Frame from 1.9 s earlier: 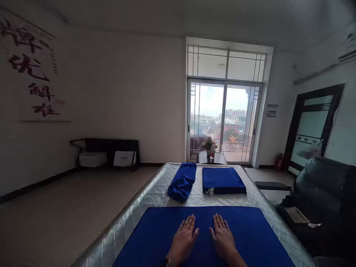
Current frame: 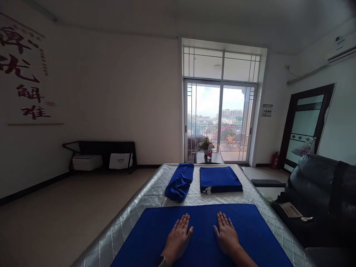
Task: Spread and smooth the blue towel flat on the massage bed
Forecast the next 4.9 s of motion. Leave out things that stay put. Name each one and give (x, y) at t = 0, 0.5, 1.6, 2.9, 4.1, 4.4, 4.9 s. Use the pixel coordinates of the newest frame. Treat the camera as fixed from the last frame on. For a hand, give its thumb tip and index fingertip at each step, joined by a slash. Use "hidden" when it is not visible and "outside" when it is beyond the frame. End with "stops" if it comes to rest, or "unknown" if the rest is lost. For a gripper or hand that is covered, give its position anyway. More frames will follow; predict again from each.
left hand: (193, 228)/(190, 217) (193, 229)/(190, 216) (186, 230)/(186, 218) (182, 230)/(181, 218) (170, 232)/(170, 219) stops

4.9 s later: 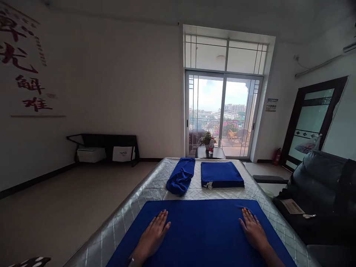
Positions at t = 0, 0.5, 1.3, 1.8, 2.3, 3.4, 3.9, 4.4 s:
right hand: (240, 221)/(243, 211) (242, 222)/(245, 211) (248, 221)/(250, 211) (250, 222)/(251, 211) (253, 222)/(254, 211) (258, 220)/(260, 211) (257, 217)/(258, 208) (207, 240)/(210, 225)

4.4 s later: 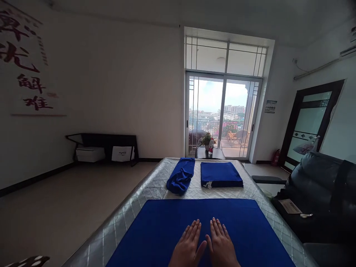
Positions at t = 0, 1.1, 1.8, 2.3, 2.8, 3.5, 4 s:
left hand: (203, 245)/(203, 224) (206, 251)/(205, 231) (207, 254)/(206, 233) (205, 253)/(201, 233) (198, 256)/(194, 234) (197, 257)/(192, 233) (192, 256)/(187, 233)
right hand: (206, 237)/(209, 223) (203, 246)/(204, 229) (204, 245)/(204, 230) (206, 247)/(209, 230) (205, 247)/(210, 230) (209, 245)/(213, 229) (216, 244)/(221, 228)

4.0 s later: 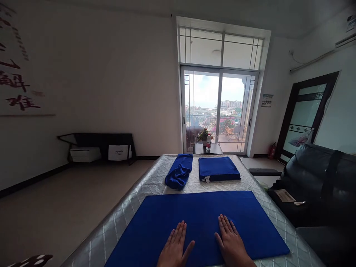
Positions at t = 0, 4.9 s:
right hand: (215, 233)/(219, 218) (262, 227)/(264, 215)

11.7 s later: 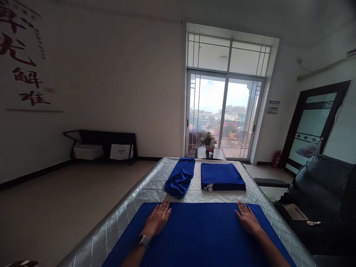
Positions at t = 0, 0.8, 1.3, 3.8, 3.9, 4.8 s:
left hand: (167, 213)/(172, 205) (165, 212)/(166, 203) (162, 212)/(164, 202) unknown
right hand: (236, 212)/(238, 203) (241, 212)/(241, 203) (243, 212)/(243, 203) (254, 212)/(254, 204) (254, 212)/(254, 204) (248, 211)/(249, 202)

